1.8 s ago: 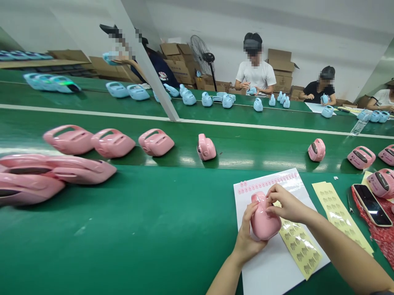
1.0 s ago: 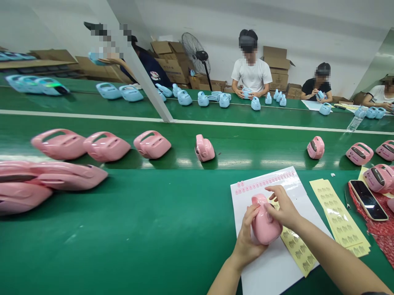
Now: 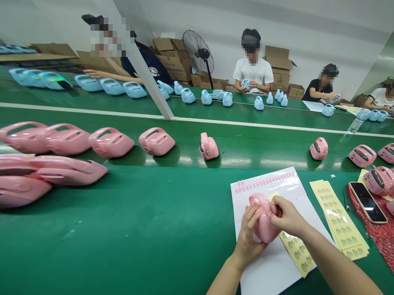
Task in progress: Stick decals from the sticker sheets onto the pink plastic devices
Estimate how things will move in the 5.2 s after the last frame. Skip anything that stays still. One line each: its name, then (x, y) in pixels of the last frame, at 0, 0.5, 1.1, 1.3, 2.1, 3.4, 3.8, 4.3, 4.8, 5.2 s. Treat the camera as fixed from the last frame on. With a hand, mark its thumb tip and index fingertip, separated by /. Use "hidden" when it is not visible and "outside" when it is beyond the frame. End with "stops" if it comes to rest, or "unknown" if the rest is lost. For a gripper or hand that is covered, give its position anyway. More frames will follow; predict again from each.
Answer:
pink plastic device with handle: (265, 219) (268, 177) (286, 147) (292, 145) (302, 147) stops
pink plastic device with handle: (209, 147) (209, 147) (209, 147) (209, 147) (209, 147) (240, 170) (274, 215) (288, 244) (287, 233) (281, 232)
yellow sticker sheet: (295, 246) (295, 246) (295, 246) (295, 246) (288, 225) (313, 233) stops
left hand: (266, 231)/(260, 213) (258, 219)/(256, 203) (267, 229)/(274, 221) (267, 229)/(274, 222) (267, 227)/(277, 220) (253, 184)/(252, 187) (257, 235)/(263, 225) (251, 227)/(265, 213) (258, 217)/(250, 204) (257, 217)/(249, 203)
right hand: (272, 217)/(275, 213) (276, 170)/(277, 172) (290, 144)/(290, 144) (292, 144)/(294, 143) (274, 207)/(270, 200) (269, 196)/(281, 178) (277, 200)/(287, 181) (277, 202)/(283, 186) (274, 215)/(275, 221) (271, 216)/(271, 219)

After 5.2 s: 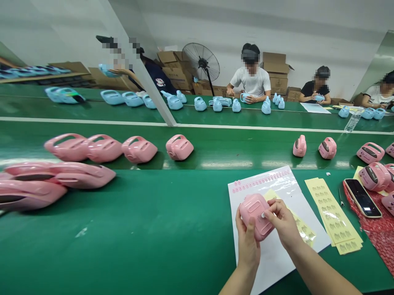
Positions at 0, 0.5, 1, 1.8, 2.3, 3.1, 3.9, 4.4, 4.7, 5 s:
pink plastic device with handle: (257, 216) (251, 215) (236, 209) (224, 207) (227, 210) (226, 209) (225, 209) (224, 210) stops
yellow sticker sheet: (298, 225) (298, 225) (285, 223) (283, 221) (279, 218) stops
left hand: (250, 214)/(244, 202) (241, 211)/(242, 202) (214, 209)/(229, 196) (205, 218)/(219, 197) (210, 217)/(228, 199) (210, 217)/(228, 198) (207, 218)/(220, 200) (213, 215)/(224, 202) (212, 215)/(222, 202) (211, 216)/(221, 204)
right hand: (264, 213)/(264, 216) (270, 217)/(267, 218) (279, 196)/(277, 198) (243, 182)/(241, 184) (234, 207)/(237, 210) (237, 202)/(245, 187) (246, 190)/(243, 182) (240, 209)/(229, 202) stops

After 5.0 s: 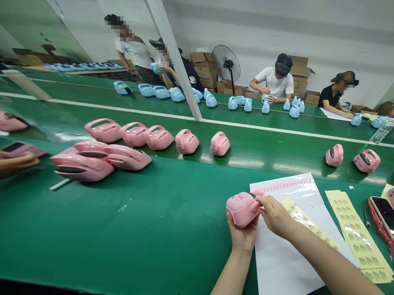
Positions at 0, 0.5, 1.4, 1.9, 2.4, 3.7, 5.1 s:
pink plastic device with handle: (243, 208) (278, 216) (293, 218) (291, 220) (292, 220) (306, 153) (326, 153)
white sheet with pink decals: (286, 190) (286, 190) (286, 190) (286, 190) (286, 190) (286, 190) (288, 200)
left hand: (231, 211)/(240, 200) (275, 232)/(258, 199) (278, 239)/(277, 210) (280, 238)/(276, 210) (281, 238)/(276, 210) (275, 232)/(279, 215) (298, 204)/(296, 186)
right hand: (261, 209)/(251, 200) (286, 195)/(286, 196) (284, 218)/(284, 219) (285, 222)/(279, 218) (285, 223)/(280, 210) (306, 155)/(307, 154) (305, 189)/(295, 193)

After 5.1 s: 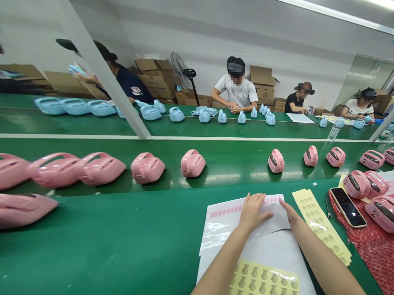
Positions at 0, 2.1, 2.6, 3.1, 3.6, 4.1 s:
white sheet with pink decals: (245, 220) (249, 224) (248, 221) (246, 216) (249, 212) (248, 211)
left hand: (271, 215)/(267, 196) (258, 213)/(251, 208) (259, 206)/(258, 202) (256, 199)/(255, 199) (243, 209)/(245, 195) (237, 206)/(237, 196)

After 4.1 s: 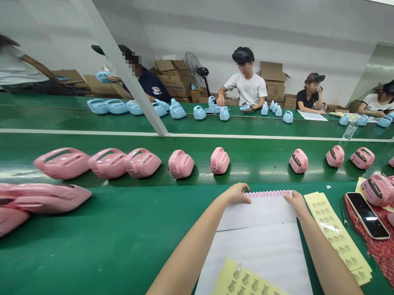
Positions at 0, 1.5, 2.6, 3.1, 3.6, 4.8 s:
yellow sticker sheet: (245, 283) (245, 283) (273, 290) outside outside (270, 243)
white sheet with pink decals: (259, 210) (253, 209) (256, 202) (259, 204) stops
left hand: (248, 203)/(248, 194) (237, 209)/(249, 196) (247, 250)/(253, 241) unknown

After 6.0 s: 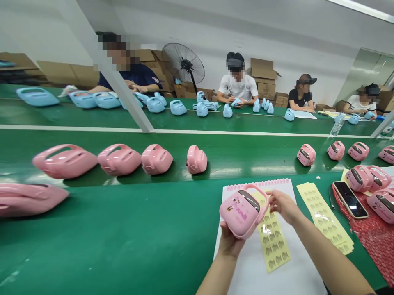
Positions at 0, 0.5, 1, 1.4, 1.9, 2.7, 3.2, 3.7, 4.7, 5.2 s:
pink plastic device with handle: (243, 211) (244, 213) (248, 213) (246, 214) (256, 213) (254, 211) (223, 211) (244, 213) (234, 214) (234, 215)
yellow sticker sheet: (273, 238) (271, 231) (273, 229) (270, 234) stops
left hand: (218, 222)/(238, 201) (226, 210)/(235, 200) (235, 208)/(241, 199) (235, 205)/(239, 199) (251, 200)/(246, 193) (259, 204)/(247, 194) (206, 213)/(219, 200) (238, 210)/(237, 200) (219, 215)/(232, 203) (220, 217)/(232, 204)
right hand: (269, 193)/(264, 201) (270, 198)/(267, 200) (265, 198)/(265, 202) (270, 194)/(272, 198) (262, 212)/(266, 212) (265, 210)/(264, 214) (261, 201)/(262, 204) (281, 182)/(276, 183) (245, 213)/(247, 216) (245, 211)/(248, 217)

